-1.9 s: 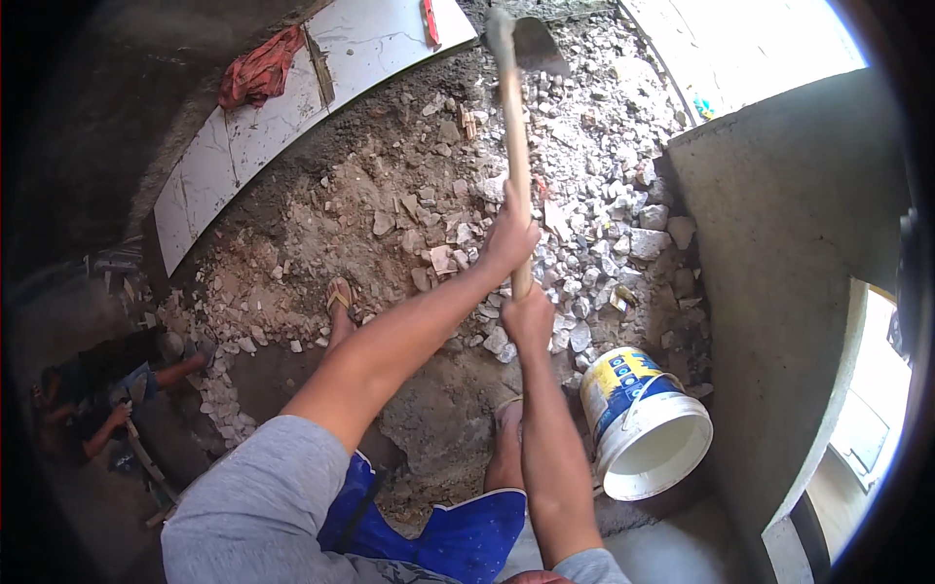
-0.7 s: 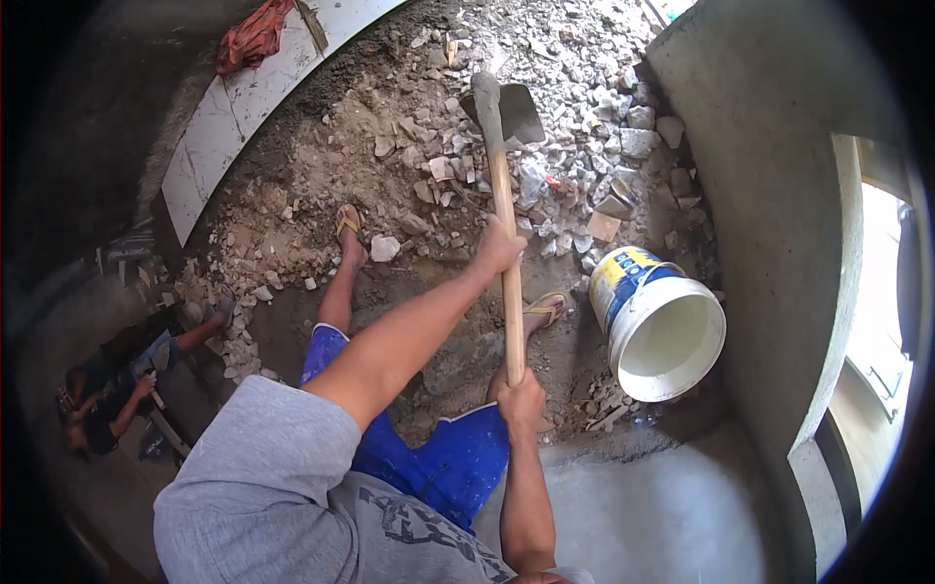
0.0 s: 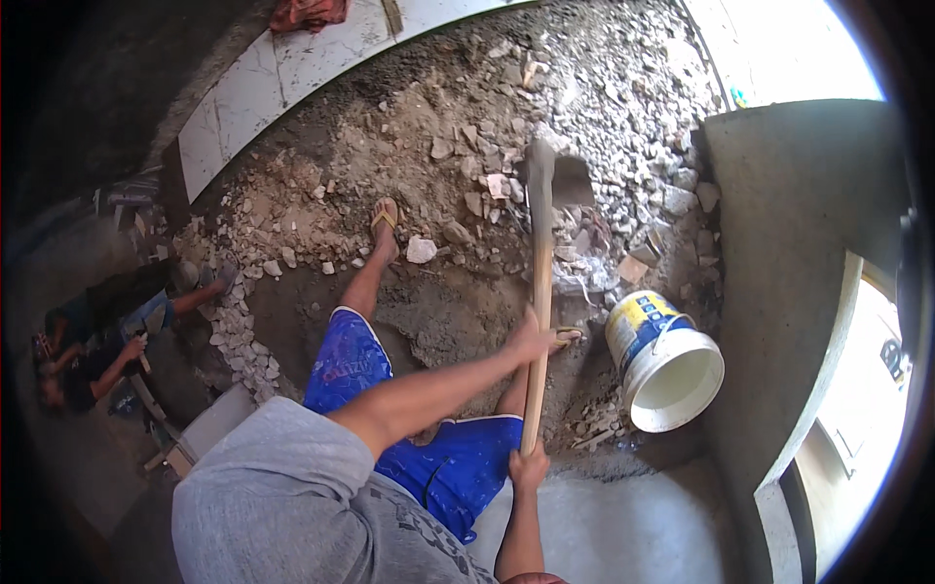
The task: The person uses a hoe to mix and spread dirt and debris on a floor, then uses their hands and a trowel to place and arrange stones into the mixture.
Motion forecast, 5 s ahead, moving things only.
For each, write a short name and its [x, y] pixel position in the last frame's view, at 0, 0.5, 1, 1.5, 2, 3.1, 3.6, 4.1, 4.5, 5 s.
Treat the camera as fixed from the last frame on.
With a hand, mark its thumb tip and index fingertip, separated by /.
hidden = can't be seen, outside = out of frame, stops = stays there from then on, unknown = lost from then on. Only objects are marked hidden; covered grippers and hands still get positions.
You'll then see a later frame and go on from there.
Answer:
wooden-handled hoe: [542, 274] [545, 259] [466, 199] [510, 285] [441, 261] [498, 229] [545, 326] [541, 296] [554, 319] [593, 298]
left hand: [554, 332]/[532, 304] [551, 294]/[528, 274] [494, 236]/[465, 224] [530, 330]/[503, 311] [464, 295]/[438, 288] [516, 261]/[493, 246] [557, 378]/[527, 348] [555, 331]/[532, 314] [561, 359]/[542, 341] [588, 325]/[570, 297]
right hand: [520, 447]/[530, 442] [526, 422]/[536, 416] [508, 382]/[518, 372] [525, 455]/[536, 445] [495, 431]/[506, 422] [510, 399]/[522, 394] [518, 494]/[528, 492] [534, 451]/[543, 450] [528, 473]/[538, 471] [556, 439]/[562, 436]

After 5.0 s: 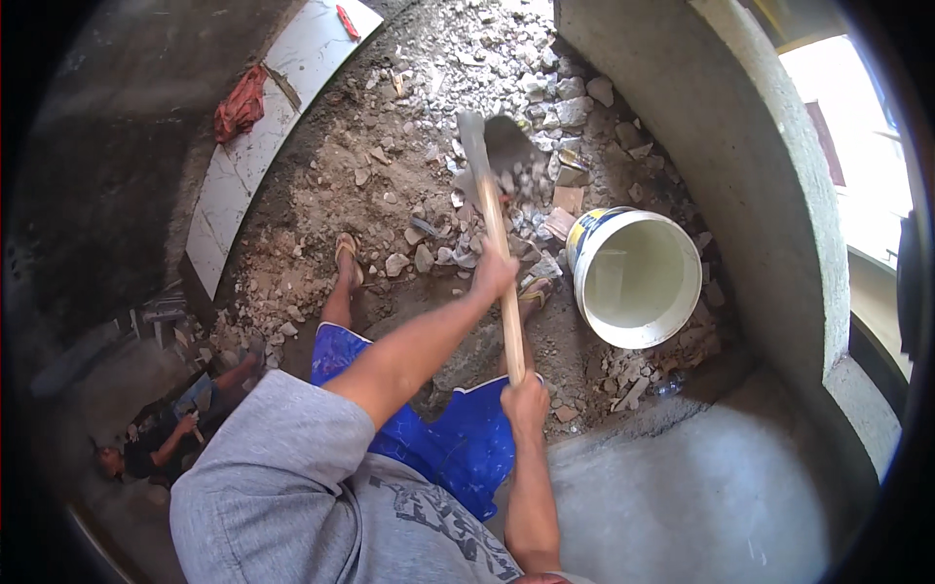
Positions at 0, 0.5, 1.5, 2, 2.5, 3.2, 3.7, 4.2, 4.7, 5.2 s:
wooden-handled hoe: [495, 231] [487, 196] [526, 240] [520, 334] [469, 248] [508, 312] [442, 315] [462, 296] [455, 296] [388, 423]
left hand: [513, 260]/[487, 242] [506, 229]/[481, 216] [544, 267]/[526, 257] [547, 351]/[521, 341] [486, 258]/[456, 254] [534, 349]/[499, 331] [481, 369]/[453, 348] [510, 366]/[473, 349] [508, 354]/[480, 337] [406, 486]/[401, 457]
right hand: [514, 383]/[522, 379] [513, 364]/[527, 358] [546, 400]/[561, 389] [582, 459]/[591, 452] [534, 365]/[542, 359] [564, 453]/[577, 440] [528, 353]/[546, 345] [585, 233]/[603, 210] [656, 334]/[666, 327] [660, 319]/[670, 313]

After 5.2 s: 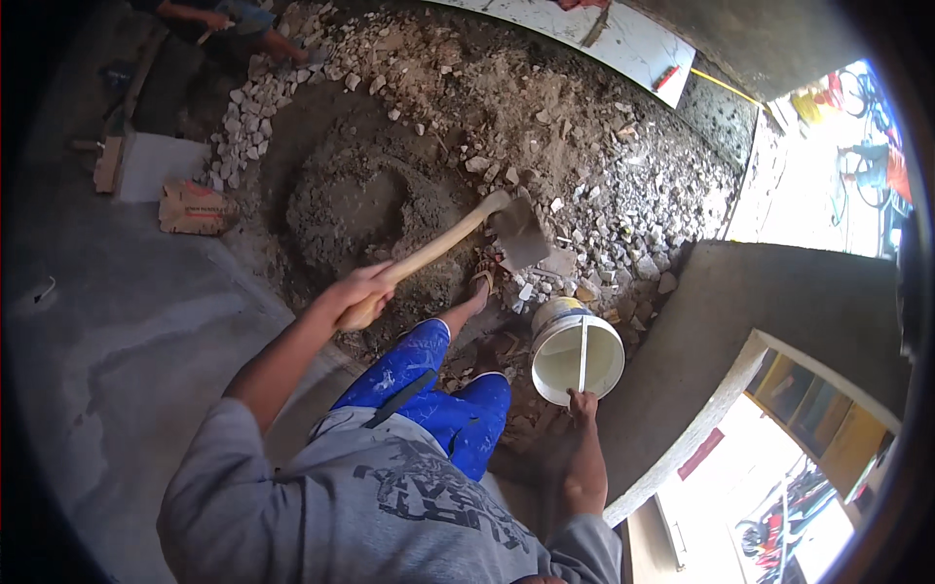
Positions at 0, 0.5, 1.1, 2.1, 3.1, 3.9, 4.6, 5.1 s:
wooden-handled hoe: [443, 244] [305, 284] [321, 279] [522, 337] [561, 353] [679, 270] [576, 363] [621, 335]
white plastic bucket with blue and yellow label: [576, 353] [569, 307] [566, 216] stops
left hand: [394, 288]/[400, 266] [277, 356]/[277, 324] [276, 363]/[277, 334] [472, 407]/[480, 362] [526, 435]/[519, 415] [639, 338]/[634, 324] [572, 376]/[550, 374] [618, 350]/[611, 337]
right hand: [570, 389]/[573, 394] [589, 319]/[593, 328] [568, 235]/[572, 235] [494, 337]/[482, 345] [528, 385]/[529, 388] [663, 286]/[645, 301] [530, 408]/[529, 416] [580, 385]/[582, 384]

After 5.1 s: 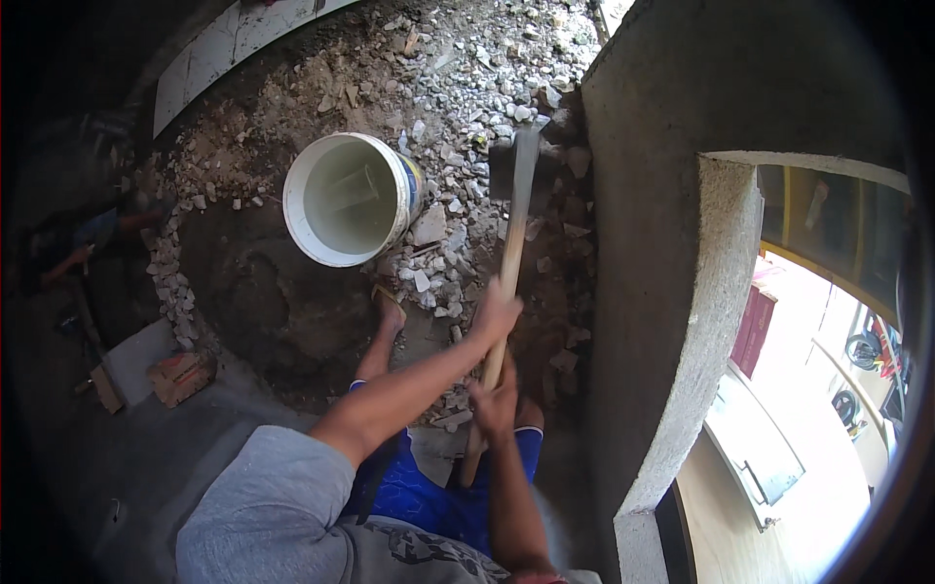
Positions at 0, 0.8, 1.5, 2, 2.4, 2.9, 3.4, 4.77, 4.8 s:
wooden-handled hoe: [508, 280] [491, 274] [517, 287] [446, 382] [472, 268] [469, 347] [487, 330] [490, 288] [493, 288]
left hand: [518, 300]/[504, 288] [491, 301]/[473, 276] [523, 319]/[507, 294] [463, 406]/[443, 387] [486, 292]/[461, 261] [475, 371]/[459, 351] [467, 371]/[459, 341] [443, 507]/[445, 505] [446, 507]/[447, 505]
right hand: [475, 384]/[490, 373] [447, 430]/[463, 425] [468, 442]/[483, 440] [440, 505]/[454, 501] [446, 424]/[460, 417] [440, 480]/[453, 475] [465, 461]/[478, 460] [526, 315]/[547, 302] [528, 316]/[548, 300]

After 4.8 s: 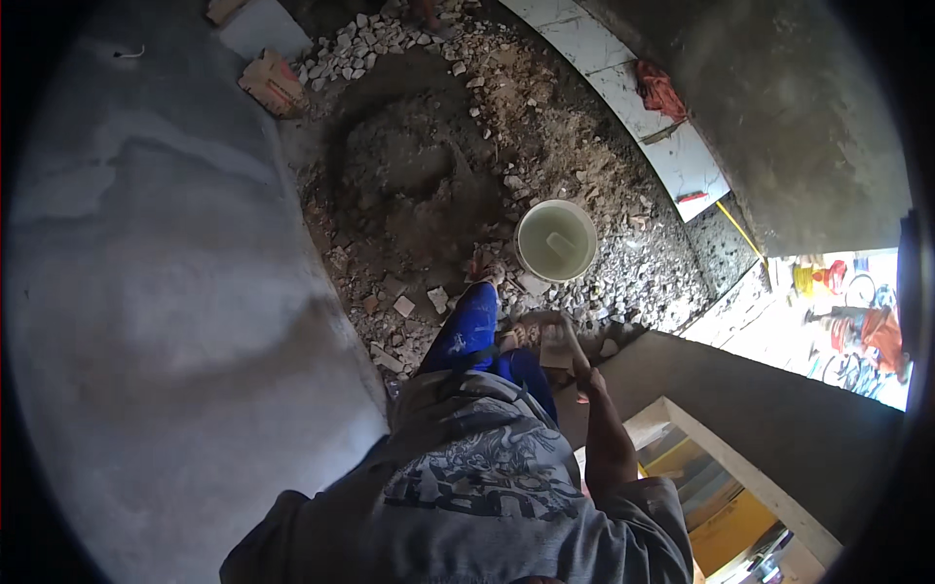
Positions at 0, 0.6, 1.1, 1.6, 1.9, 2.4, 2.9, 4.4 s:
wooden-handled hoe: [577, 353] [566, 357] [573, 374] [569, 380] [577, 377] [573, 376] [558, 378] [544, 390]
left hand: [399, 400]/[398, 399] [399, 360]/[402, 355] [422, 409]/[421, 407] [417, 432]/[416, 426] [404, 382]/[399, 371] [217, 476]/[194, 480] [169, 502]/[144, 507] [266, 401]/[260, 389]
right hand: [577, 374]/[582, 378] [577, 394]/[584, 387] [590, 400]/[590, 399] [585, 406]/[588, 408] [595, 395]/[593, 402] [586, 399]/[588, 404] [565, 406]/[566, 408] [542, 412]/[543, 410]

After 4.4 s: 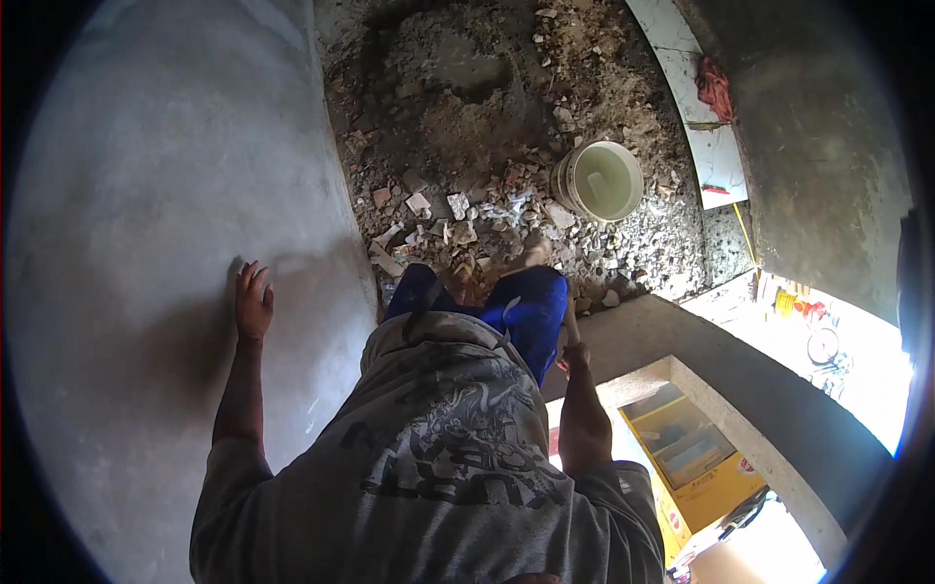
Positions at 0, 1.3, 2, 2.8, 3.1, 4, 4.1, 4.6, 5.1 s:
wooden-handled hoe: [571, 321] [568, 325] [574, 316] [575, 321] [578, 317] [591, 318] [585, 316] [569, 319] [574, 318]
left hand: [269, 285]/[264, 268] [397, 278]/[395, 271] [453, 272]/[446, 274] [472, 251]/[463, 253] [468, 253]/[462, 253] [457, 256]/[456, 262] [453, 255]/[450, 262] [439, 262]/[443, 259] [431, 261]/[428, 259]
right hand: [566, 343]/[566, 342] [566, 346]/[568, 341] [563, 340]/[566, 336] [571, 334]/[572, 336] [574, 329]/[580, 324] [581, 340]/[574, 331] [582, 331]/[578, 323] [551, 337]/[551, 335] [551, 349]/[553, 346]

